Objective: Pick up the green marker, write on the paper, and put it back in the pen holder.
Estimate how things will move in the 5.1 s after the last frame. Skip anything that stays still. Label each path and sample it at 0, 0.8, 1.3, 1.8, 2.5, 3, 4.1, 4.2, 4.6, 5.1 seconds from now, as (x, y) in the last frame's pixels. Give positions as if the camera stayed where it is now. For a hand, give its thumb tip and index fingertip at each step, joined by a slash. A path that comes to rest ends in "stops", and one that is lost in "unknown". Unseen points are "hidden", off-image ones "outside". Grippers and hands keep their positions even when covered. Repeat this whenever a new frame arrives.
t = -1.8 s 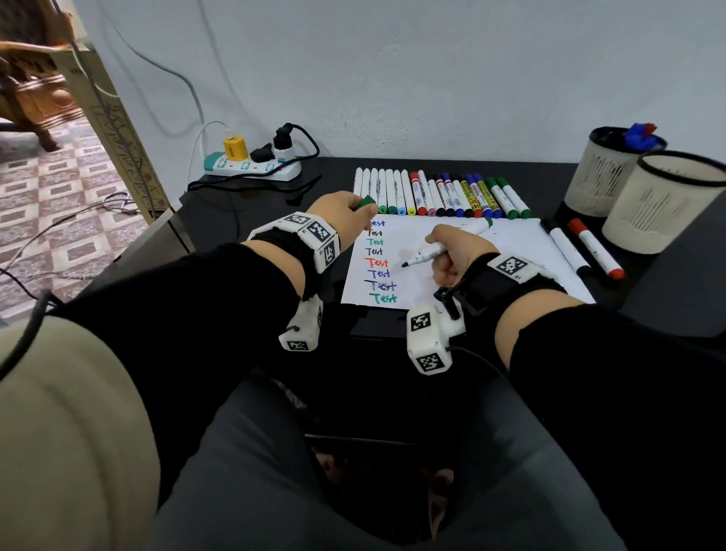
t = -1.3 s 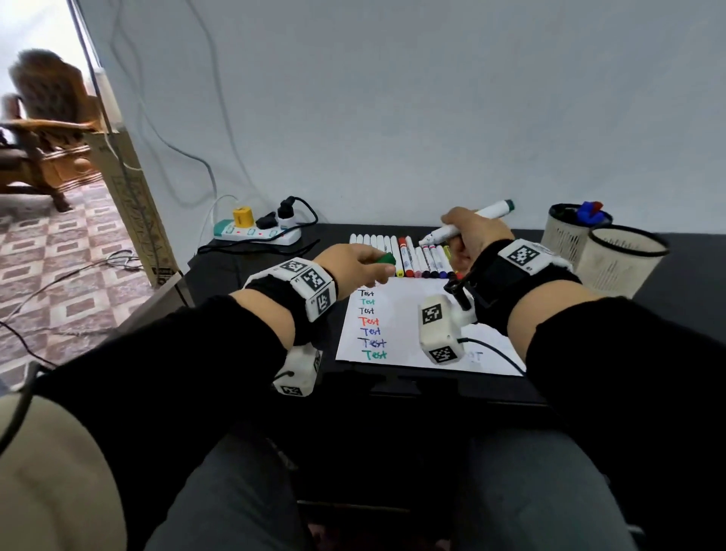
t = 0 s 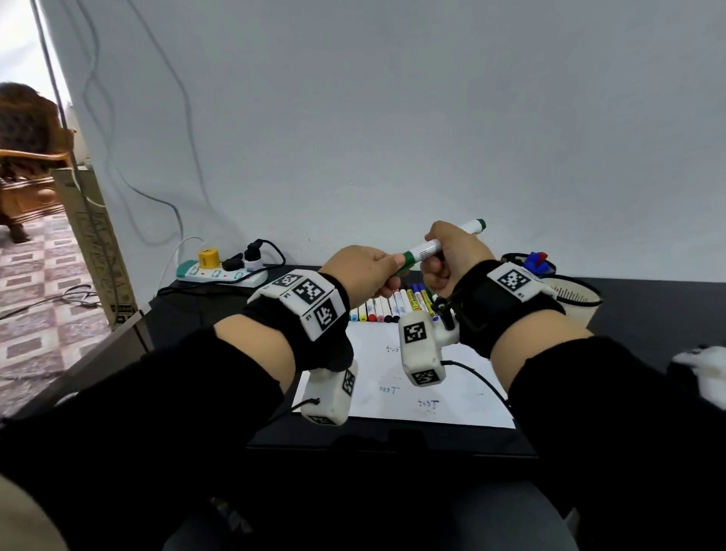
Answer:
green marker with white barrel: (441, 242) (465, 232) (549, 238) (533, 252) hidden hidden hidden hidden hidden hidden
green marker with white barrel: (450, 305) (450, 305) (450, 305) (450, 305) (450, 305) (450, 305) (450, 305) (450, 305) (451, 303) (468, 290)
green marker cap: (406, 260) (454, 236) (560, 229) (534, 243) hidden hidden hidden hidden hidden hidden
left hand: (403, 251)/(407, 271) (454, 232)/(439, 259) (464, 350)/(451, 315) (459, 363)/(451, 328) (457, 364)/(450, 329) (458, 363)/(450, 328) (460, 366)/(452, 328) (460, 367)/(452, 328) (460, 367)/(452, 328) (466, 339)/(458, 308)
right hand: (428, 240)/(439, 246) (462, 233)/(460, 225) (542, 238)/(546, 241) (518, 253)/(527, 268) (538, 260)/(541, 267) (537, 253)/(536, 259) (457, 312)/(466, 314) (458, 312)/(465, 314) (458, 310)/(467, 313) (471, 286)/(492, 295)

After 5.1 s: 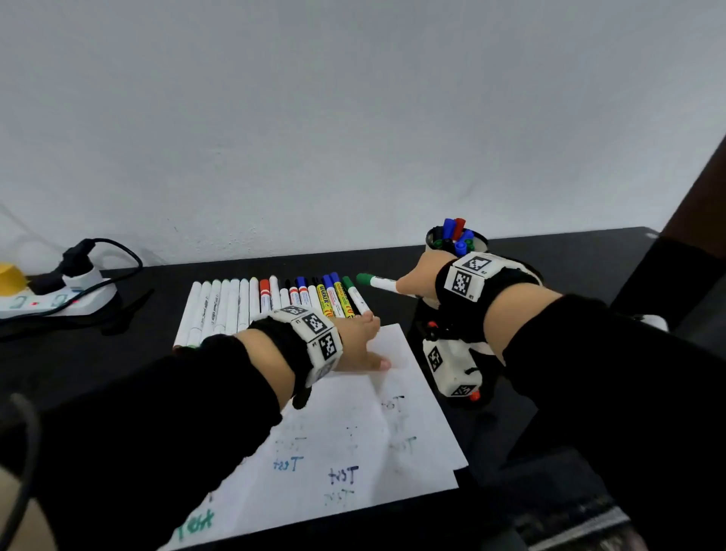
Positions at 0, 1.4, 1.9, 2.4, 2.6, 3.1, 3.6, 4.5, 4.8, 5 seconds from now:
green marker with white barrel: (389, 285) (341, 233) (306, 250) (271, 244) (249, 242) (254, 239) (293, 268) (279, 324) (273, 328) (273, 330)
green marker cap: (364, 279) (314, 272) (276, 287) (244, 281) (228, 288) (185, 309) (186, 299) (206, 326) stops
left hand: (390, 360)/(378, 312) (298, 269)/(305, 318) (252, 304)/(245, 323) (216, 296)/(219, 332) (199, 290)/(201, 341) (151, 292)/(138, 351) (166, 309)/(171, 333) (196, 329)/(189, 331) stops
right hand: (391, 284)/(418, 293) (320, 217)/(316, 249) (278, 261)/(280, 292) (237, 257)/(238, 287) (213, 257)/(212, 287) (228, 235)/(222, 258) (252, 275)/(253, 301) (247, 329)/(252, 349) (242, 328)/(251, 356) (241, 331)/(251, 358)

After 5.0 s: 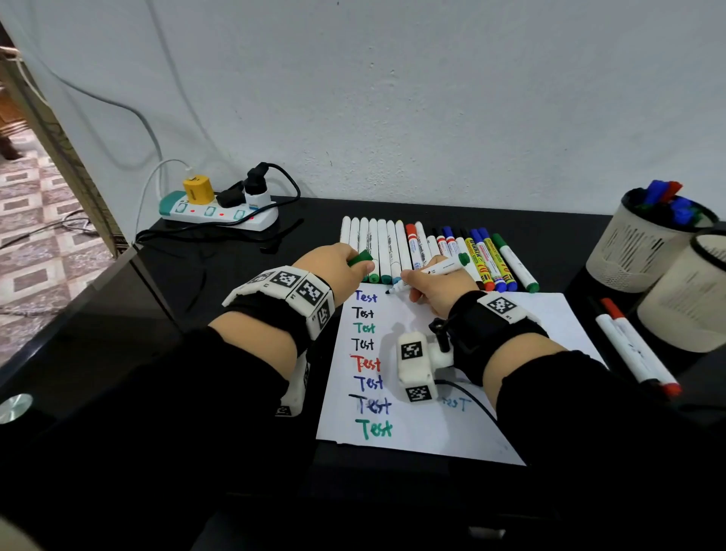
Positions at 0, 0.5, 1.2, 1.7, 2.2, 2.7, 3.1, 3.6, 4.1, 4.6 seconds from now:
green marker with white barrel: (429, 274) (432, 277) (438, 276) (447, 271) (442, 276) (447, 274) (448, 275) (451, 274) (471, 213) (530, 177)
green marker cap: (360, 259) (361, 259) (362, 263) (363, 263) (362, 263) (363, 263) (362, 264) (364, 265) (381, 258) (460, 222)
left hand: (371, 258)/(356, 263) (372, 259)/(358, 264) (374, 261)/(359, 271) (374, 262)/(359, 272) (374, 262)/(359, 272) (375, 263)/(360, 271) (375, 263)/(361, 275) (375, 267)/(360, 274) (393, 268)/(383, 255) (465, 225)/(464, 238)
right hand: (402, 268)/(412, 295) (408, 276)/(419, 282) (419, 271)/(423, 280) (426, 267)/(434, 277) (423, 270)/(432, 279) (426, 271)/(436, 279) (429, 271)/(441, 277) (431, 267)/(438, 276) (439, 201)/(459, 217) (480, 179)/(514, 194)

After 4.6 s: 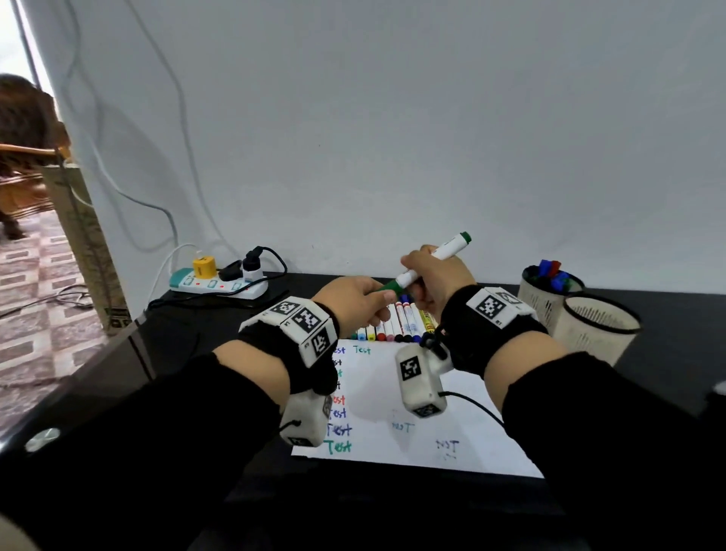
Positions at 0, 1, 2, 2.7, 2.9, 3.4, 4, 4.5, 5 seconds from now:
green marker with white barrel: (430, 260) (429, 260) (563, 266) (559, 268) (555, 267) (552, 275) (576, 276) stops
green marker cap: (391, 287) (413, 267) (576, 263) (562, 258) (557, 258) (553, 273) (577, 273) stops
left hand: (394, 289)/(395, 298) (419, 265)/(410, 288) (481, 404)/(468, 354) (479, 404)/(469, 355) (478, 405)/(469, 355) (478, 405)/(468, 355) (477, 406)/(467, 353) (437, 404)/(434, 349) (437, 405)/(434, 350)
right hand: (404, 261)/(421, 270) (433, 263)/(424, 245) (561, 264)/(559, 259) (546, 273)/(556, 281) (548, 268)/(555, 281) (554, 275)/(558, 267) (519, 272)/(520, 273) (453, 324)/(471, 328) (457, 326)/(472, 330)

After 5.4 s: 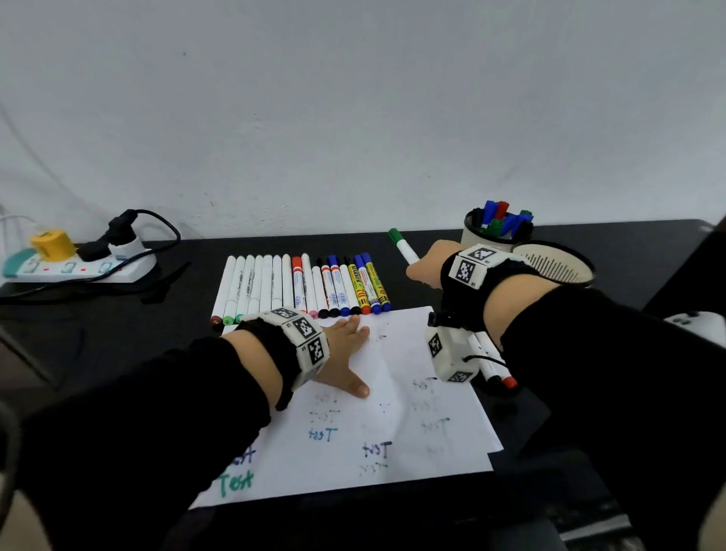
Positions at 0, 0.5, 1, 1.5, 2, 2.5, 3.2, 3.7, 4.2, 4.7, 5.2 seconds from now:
green whiteboard marker: (410, 255) (405, 231) (369, 236) (333, 211) (314, 203) (305, 199) (343, 212) (341, 266) (317, 310) (306, 316) (309, 316)
green marker cap: (396, 236) (359, 233) (326, 256) (302, 253) (288, 252) (268, 255) (244, 259) (227, 298) (226, 308) (236, 310) (229, 311)
left hand: (369, 387)/(366, 321) (362, 278)/(337, 225) (315, 253)/(323, 274) (289, 251)/(304, 292) (279, 239)/(284, 292) (270, 233)/(270, 289) (239, 259)/(246, 289) (234, 300)/(222, 296) (232, 306)/(222, 305) (242, 310)/(233, 309) (236, 310)/(225, 309)
right hand: (409, 272)/(427, 277) (451, 219)/(436, 236) (394, 199)/(396, 212) (304, 201)/(310, 242) (296, 190)/(289, 229) (289, 200)/(285, 231) (322, 193)/(322, 230) (312, 262)/(316, 283) (295, 304)/(299, 328) (278, 307)/(290, 337) (287, 310)/(296, 334)

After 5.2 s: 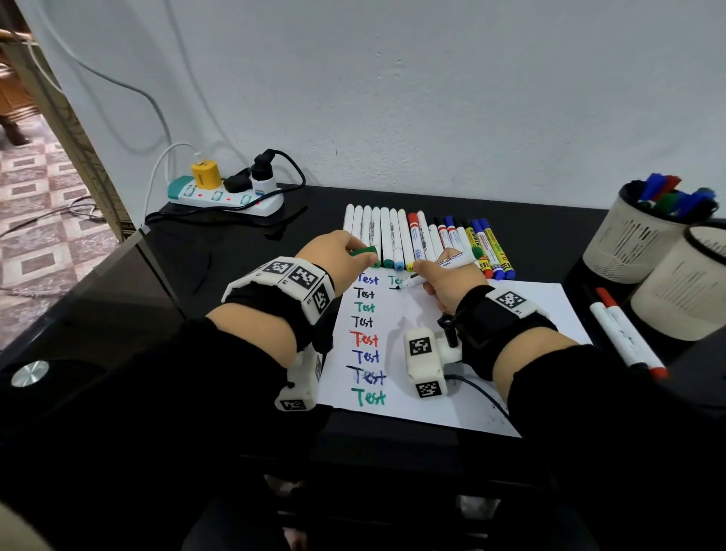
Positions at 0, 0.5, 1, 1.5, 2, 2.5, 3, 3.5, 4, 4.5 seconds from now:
green whiteboard marker: (439, 268) (443, 270) (444, 271) (451, 263) (450, 269) (456, 269) stops
left hand: (376, 249)/(361, 249) (379, 252)/(369, 265) stops
right hand: (417, 259)/(427, 282) (420, 260)/(428, 276) (423, 265)/(430, 277) (422, 255)/(437, 274) (422, 258)/(437, 273) (430, 264)/(446, 272) (433, 262)/(447, 270) (430, 262)/(446, 271) (428, 263)/(444, 271) (435, 265)/(448, 270)

